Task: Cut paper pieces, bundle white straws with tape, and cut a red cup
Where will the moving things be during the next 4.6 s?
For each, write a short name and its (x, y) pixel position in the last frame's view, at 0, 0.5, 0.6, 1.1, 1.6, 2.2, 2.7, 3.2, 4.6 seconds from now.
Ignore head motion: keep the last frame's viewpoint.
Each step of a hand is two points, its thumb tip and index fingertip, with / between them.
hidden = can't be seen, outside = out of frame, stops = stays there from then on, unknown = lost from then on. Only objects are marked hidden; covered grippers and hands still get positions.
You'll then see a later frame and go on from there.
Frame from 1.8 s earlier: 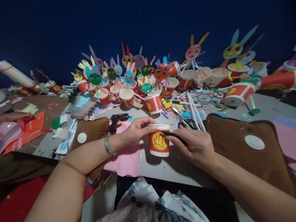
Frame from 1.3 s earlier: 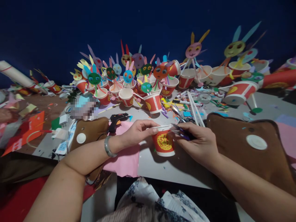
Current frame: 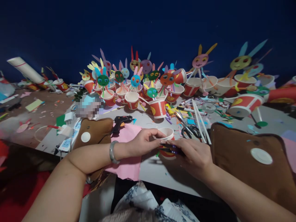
small purple-handled snips: (171, 149) (171, 148) (172, 148) (176, 153) (174, 155) (175, 154) (170, 152) (172, 153) (172, 157)

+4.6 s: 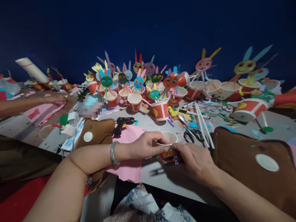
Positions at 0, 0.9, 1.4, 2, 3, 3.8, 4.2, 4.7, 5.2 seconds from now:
red paper cup with gold emblem: (167, 148) (166, 149) (165, 149) (163, 151) (166, 156) (164, 145) (165, 147) (167, 149) (167, 149)
small purple-handled snips: (174, 160) (174, 161) (175, 161) (179, 154) (186, 144) (176, 139) (177, 140) stops
left hand: (175, 149)/(169, 150) (174, 147)/(170, 150) (173, 144)/(171, 146) (171, 141)/(169, 140) (171, 144)/(168, 144) (167, 135)/(162, 135) (168, 138)/(163, 138) (169, 140)/(164, 139) (168, 140)/(162, 139)
right hand: (177, 151)/(171, 149) (178, 151)/(172, 150) (177, 152)/(171, 150) (180, 149)/(173, 146) (174, 140)/(177, 146) (173, 141)/(174, 138) (174, 142)/(176, 141) (174, 143)/(177, 146) (174, 143)/(178, 148)

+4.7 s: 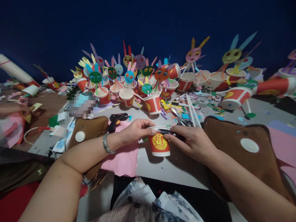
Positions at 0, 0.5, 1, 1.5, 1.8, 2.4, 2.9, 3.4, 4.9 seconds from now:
left hand: (161, 132)/(156, 132) (160, 133)/(155, 132) (159, 132)/(155, 132) (159, 131)/(155, 131) (160, 134)/(157, 133) (161, 137)/(156, 136) (162, 138)/(157, 135) (161, 140)/(157, 136) (159, 137)/(157, 135)
right hand: (167, 135)/(170, 137) (166, 135)/(171, 139) (165, 135)/(171, 139) (164, 136)/(167, 138) (162, 133)/(165, 128) (161, 135)/(166, 139) (163, 134)/(166, 138) (165, 135)/(166, 137) (166, 134)/(165, 136)

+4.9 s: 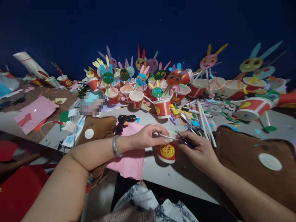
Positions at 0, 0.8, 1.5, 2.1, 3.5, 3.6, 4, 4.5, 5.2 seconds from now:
red paper cup with gold emblem: (167, 150) (166, 150) (165, 149) (164, 147) (168, 146) (169, 146) (171, 145) (168, 148) (164, 153)
small purple-handled snips: (185, 141) (184, 141) (184, 141) (183, 141) (179, 149) (179, 149) (180, 148) (180, 150) (177, 154)
left hand: (170, 142)/(168, 140) (169, 141)/(168, 139) (168, 142)/(168, 140) (169, 140)/(166, 139) (173, 139)/(168, 140) (174, 140)/(169, 141) (175, 143)/(171, 143) (171, 143)/(167, 146) (173, 149)/(170, 148)
right hand: (176, 140)/(175, 142) (176, 140)/(175, 141) (175, 140)/(174, 140) (175, 140)/(174, 140) (181, 147)/(172, 142) (181, 146)/(171, 142) (181, 145)/(173, 142) (181, 147)/(174, 144) (177, 151)/(173, 147)

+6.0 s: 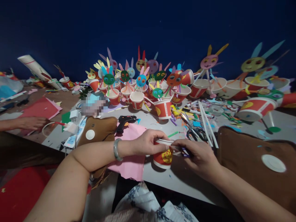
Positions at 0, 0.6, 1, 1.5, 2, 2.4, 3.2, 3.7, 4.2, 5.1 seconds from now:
small purple-handled snips: (182, 151) (177, 153) (177, 150) (182, 148) (178, 152) (178, 156) (178, 152) (182, 151) (181, 150) (188, 148)
right hand: (184, 151)/(174, 147) (178, 150)/(173, 146) (183, 149)/(174, 146) (183, 149)/(173, 145) (181, 152)/(174, 149) (179, 153)/(173, 148) (180, 153)/(173, 148) (181, 153)/(175, 148) (181, 152)/(175, 148) (181, 147)/(180, 146)

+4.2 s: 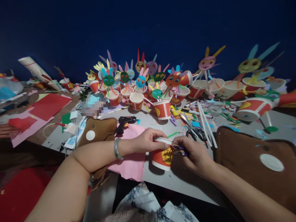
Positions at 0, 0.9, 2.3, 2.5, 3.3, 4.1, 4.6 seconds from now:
red paper cup with gold emblem: (162, 154) (165, 154) (166, 149) (165, 149) (169, 149) (177, 135) (164, 132)
small purple-handled snips: (181, 150) (187, 147) (182, 142) (182, 142) (191, 133) (187, 152) (194, 128)
left hand: (173, 149)/(168, 146) (175, 146)/(169, 145) (169, 140)/(167, 139) (168, 140)/(167, 137) (170, 140)/(169, 137) (169, 146)/(172, 120) (168, 135)/(162, 112)
right hand: (181, 152)/(175, 148) (181, 147)/(180, 146) (176, 143)/(184, 150) (176, 142)/(183, 150) (180, 137)/(177, 132) (182, 147)/(177, 144) (186, 133)/(184, 132)

